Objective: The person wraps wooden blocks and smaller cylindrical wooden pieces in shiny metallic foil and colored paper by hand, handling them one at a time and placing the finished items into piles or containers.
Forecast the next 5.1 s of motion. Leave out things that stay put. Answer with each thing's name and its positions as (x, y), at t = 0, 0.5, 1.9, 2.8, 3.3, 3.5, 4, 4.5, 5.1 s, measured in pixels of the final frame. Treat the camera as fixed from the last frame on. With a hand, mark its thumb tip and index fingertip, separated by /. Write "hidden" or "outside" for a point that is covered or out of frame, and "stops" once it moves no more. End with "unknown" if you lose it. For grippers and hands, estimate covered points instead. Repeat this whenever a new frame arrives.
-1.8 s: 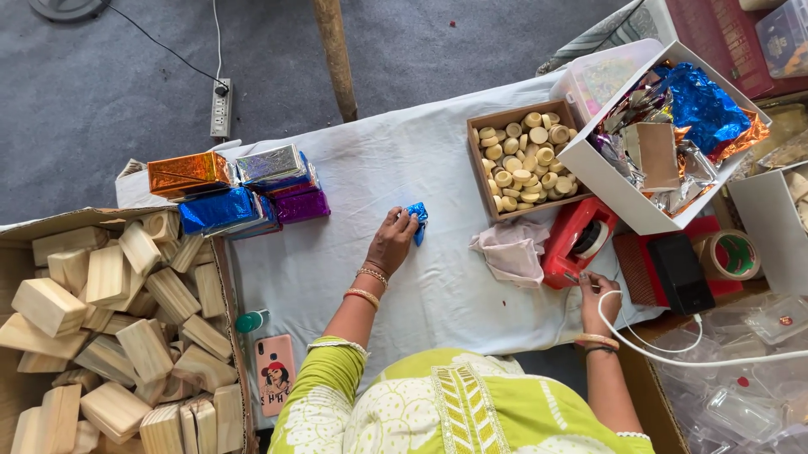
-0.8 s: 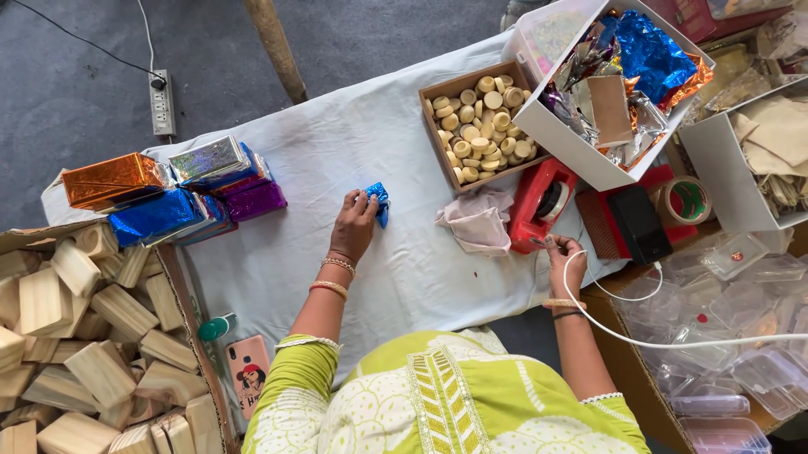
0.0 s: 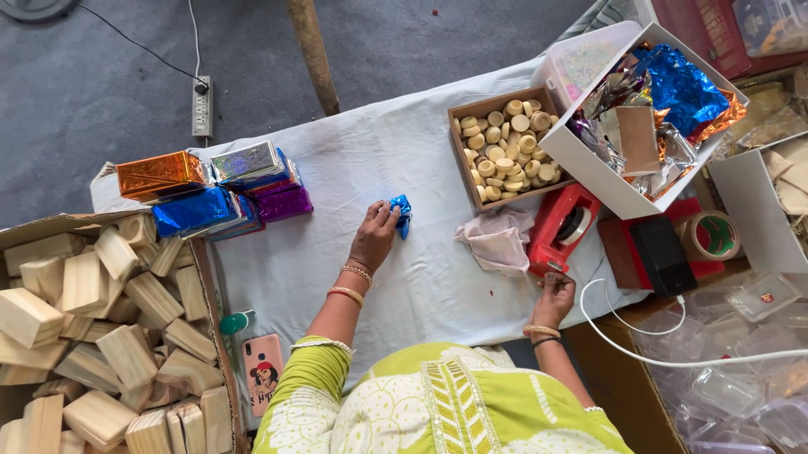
left hand: (389, 226)/(397, 208) (386, 225)/(395, 210) (386, 224)/(391, 216) (395, 212)/(397, 200) (387, 218)/(381, 204) (399, 229)/(393, 212) (401, 224)/(397, 199) stops
right hand: (551, 273)/(555, 275) (477, 262)/(479, 255) (398, 212)/(409, 203) (401, 215)/(398, 196) (423, 231)/(437, 212) (413, 221)/(421, 197) (411, 223)/(408, 195) (412, 204)/(412, 199) (408, 200)/(405, 182)

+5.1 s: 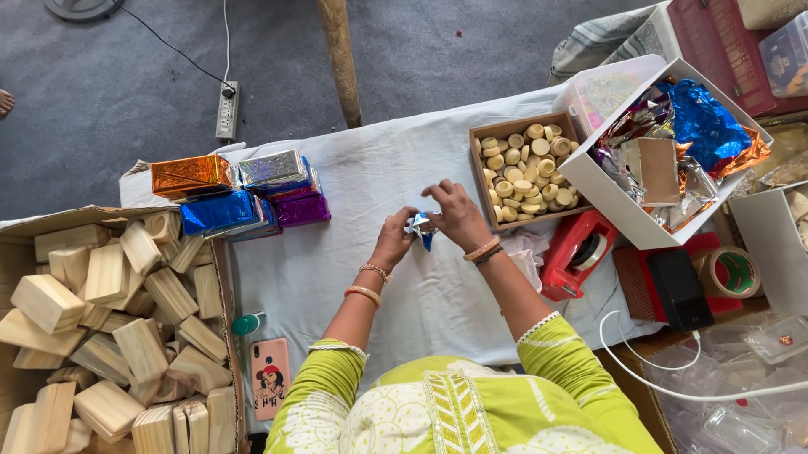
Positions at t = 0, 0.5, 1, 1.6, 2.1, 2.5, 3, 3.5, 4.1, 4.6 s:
right hand: (428, 214)/(426, 196) (429, 215)/(419, 203) (431, 201)/(428, 197) (433, 220)/(432, 212) (431, 232)/(424, 220) (421, 216)/(419, 211) (428, 207)/(427, 203) (441, 205)/(441, 199) (442, 214)/(439, 211) (436, 210)/(437, 199)

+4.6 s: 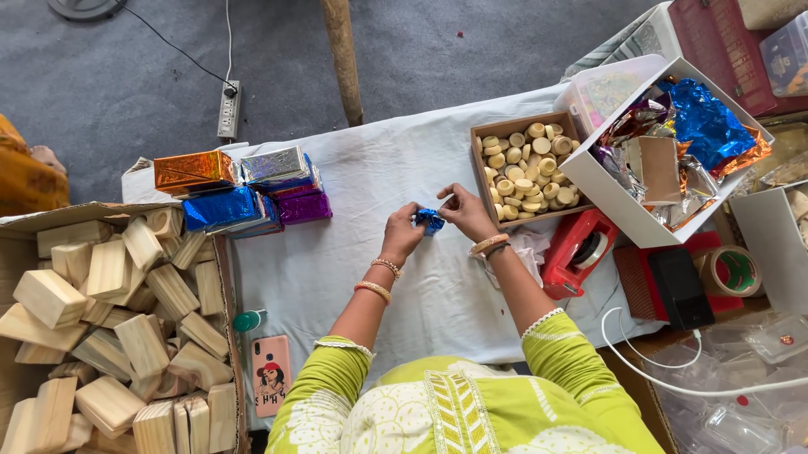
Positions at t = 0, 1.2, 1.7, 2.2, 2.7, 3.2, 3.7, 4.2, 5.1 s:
left hand: (426, 221)/(424, 212) (427, 221)/(421, 214) (423, 221)/(420, 213) (426, 220)/(421, 213) (424, 215)/(420, 213) (420, 216)/(415, 208) (423, 226)/(410, 224) (418, 230)/(407, 226) (416, 235)/(413, 222)
right hand: (438, 210)/(440, 198) (452, 212)/(453, 198) (439, 212)/(444, 210) (436, 223)/(447, 209) (436, 224)/(435, 211) (433, 224)/(427, 209) (432, 226)/(423, 209) (431, 227)/(420, 206) (432, 226)/(431, 206)

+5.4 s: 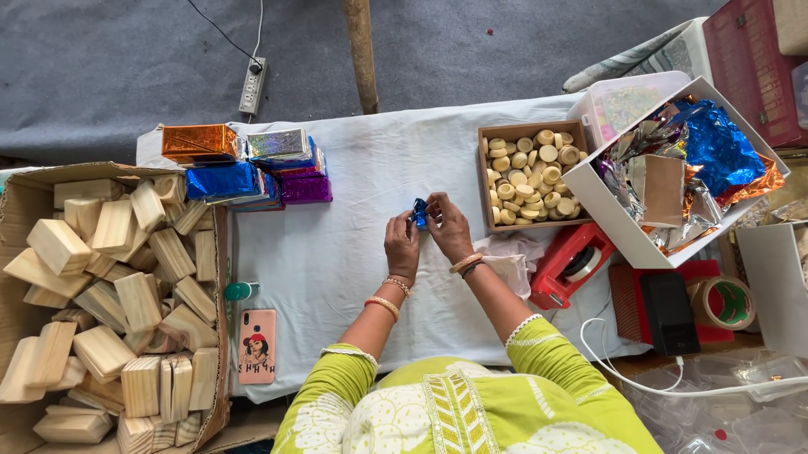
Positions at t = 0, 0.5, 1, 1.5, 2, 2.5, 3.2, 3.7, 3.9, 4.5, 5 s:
right hand: (426, 215)/(430, 200) (425, 216)/(427, 200) (430, 202)/(431, 192) (425, 213)/(423, 210) (430, 226)/(422, 213) (436, 227)/(424, 214) (509, 260)/(510, 253) (580, 286)/(581, 282) (572, 287)/(572, 288) (563, 287)/(565, 288) (560, 293)/(571, 296)

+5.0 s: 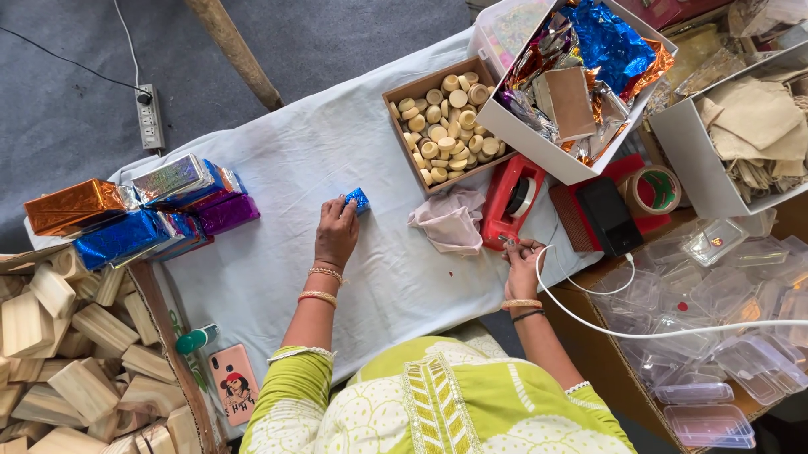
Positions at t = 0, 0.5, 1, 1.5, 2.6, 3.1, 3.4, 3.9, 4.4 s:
blue foil-wrapped block: (357, 202) (357, 203) (358, 204) (358, 204) (356, 202) (360, 203) (359, 204) (368, 222) (345, 245)
left hand: (353, 214)/(353, 202) (355, 216)/(354, 203) (355, 217)/(354, 203) (351, 219)/(351, 204) (349, 219)/(348, 207) (350, 220)/(349, 203) (351, 220)/(348, 203) (361, 238)/(357, 214) (330, 251)/(315, 238)
right hand: (509, 241)/(521, 240) (507, 249)/(515, 249) (503, 251)/(509, 251) (401, 223)/(404, 218) (354, 203)/(363, 198) (362, 207)/(366, 198) (361, 207)/(365, 197) (371, 207)/(376, 209) (353, 251)/(354, 231)

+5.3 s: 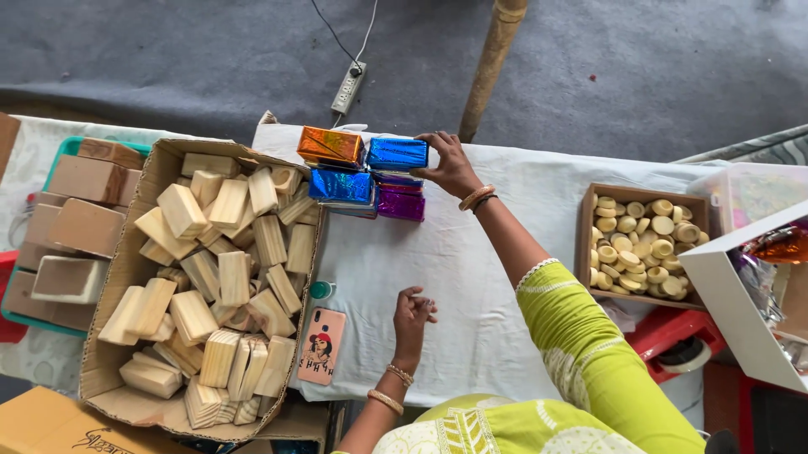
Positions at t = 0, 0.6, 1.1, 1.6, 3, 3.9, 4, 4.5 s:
pale pink cloth: (608, 331) (608, 331) (598, 336) (589, 327) (544, 321) (548, 303) (548, 309) (513, 341)
bare wooden block with round holes: (269, 240) (269, 240) (269, 240) (268, 241) (372, 269) (531, 298) (532, 294) (501, 288)
left hand: (429, 301)/(422, 288) (437, 311)/(433, 297) (385, 300)/(384, 291) (282, 260)/(254, 246) (355, 280)/(353, 264) (536, 320)/(518, 280) (540, 313)/(519, 275) (483, 276)/(504, 286)
right hand: (410, 176)/(414, 143) (420, 196)/(439, 142) (539, 329)/(556, 303) (577, 344)/(588, 323) (563, 324)/(563, 305) (574, 286)/(543, 268) (578, 305)/(555, 270) (495, 366)/(494, 357)

